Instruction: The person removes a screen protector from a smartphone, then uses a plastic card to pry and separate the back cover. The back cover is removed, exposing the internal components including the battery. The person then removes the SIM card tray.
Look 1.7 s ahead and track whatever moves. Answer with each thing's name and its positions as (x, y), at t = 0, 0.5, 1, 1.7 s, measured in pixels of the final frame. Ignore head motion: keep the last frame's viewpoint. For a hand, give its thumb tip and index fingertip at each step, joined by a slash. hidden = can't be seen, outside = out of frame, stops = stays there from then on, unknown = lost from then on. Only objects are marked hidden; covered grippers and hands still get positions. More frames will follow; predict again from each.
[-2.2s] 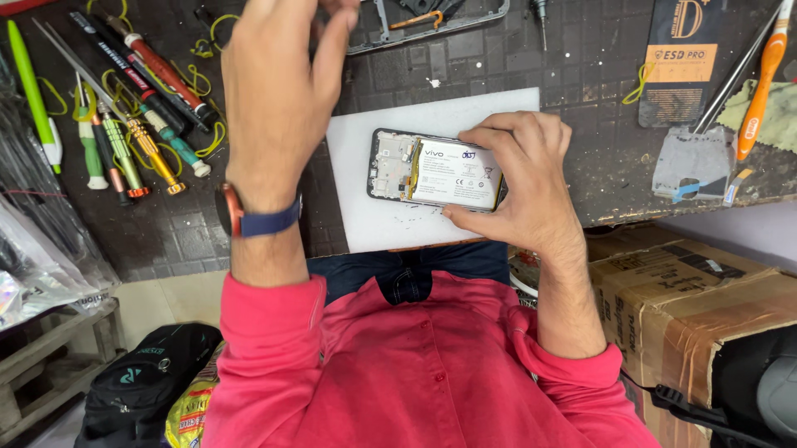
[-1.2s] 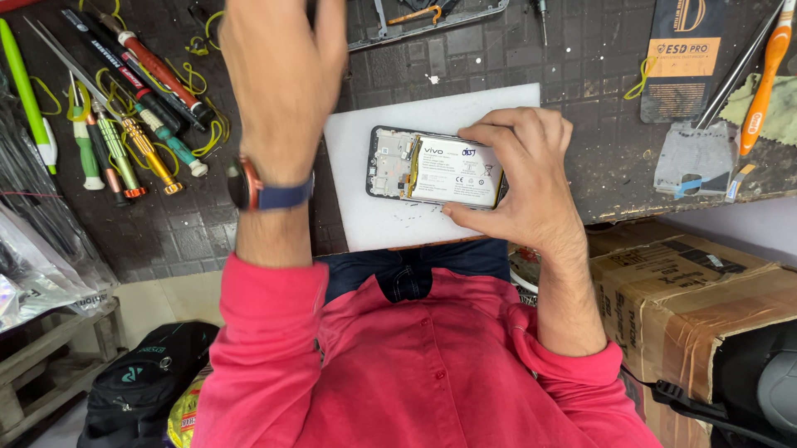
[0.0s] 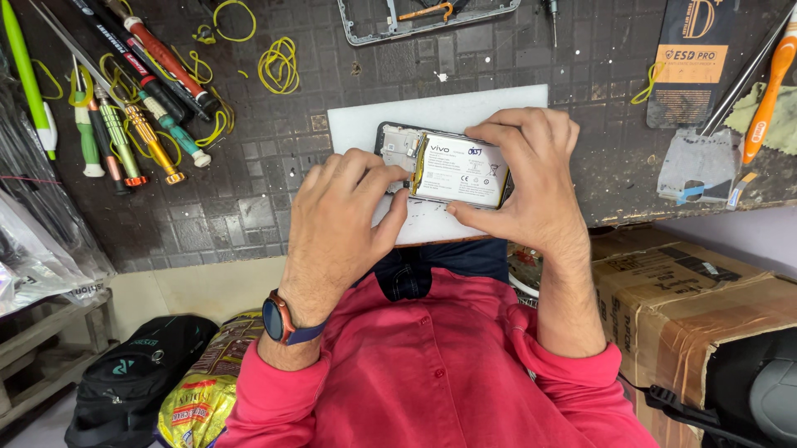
left hand: (403, 194)/(399, 177) (404, 189)/(397, 179) (370, 119)/(359, 118) outside

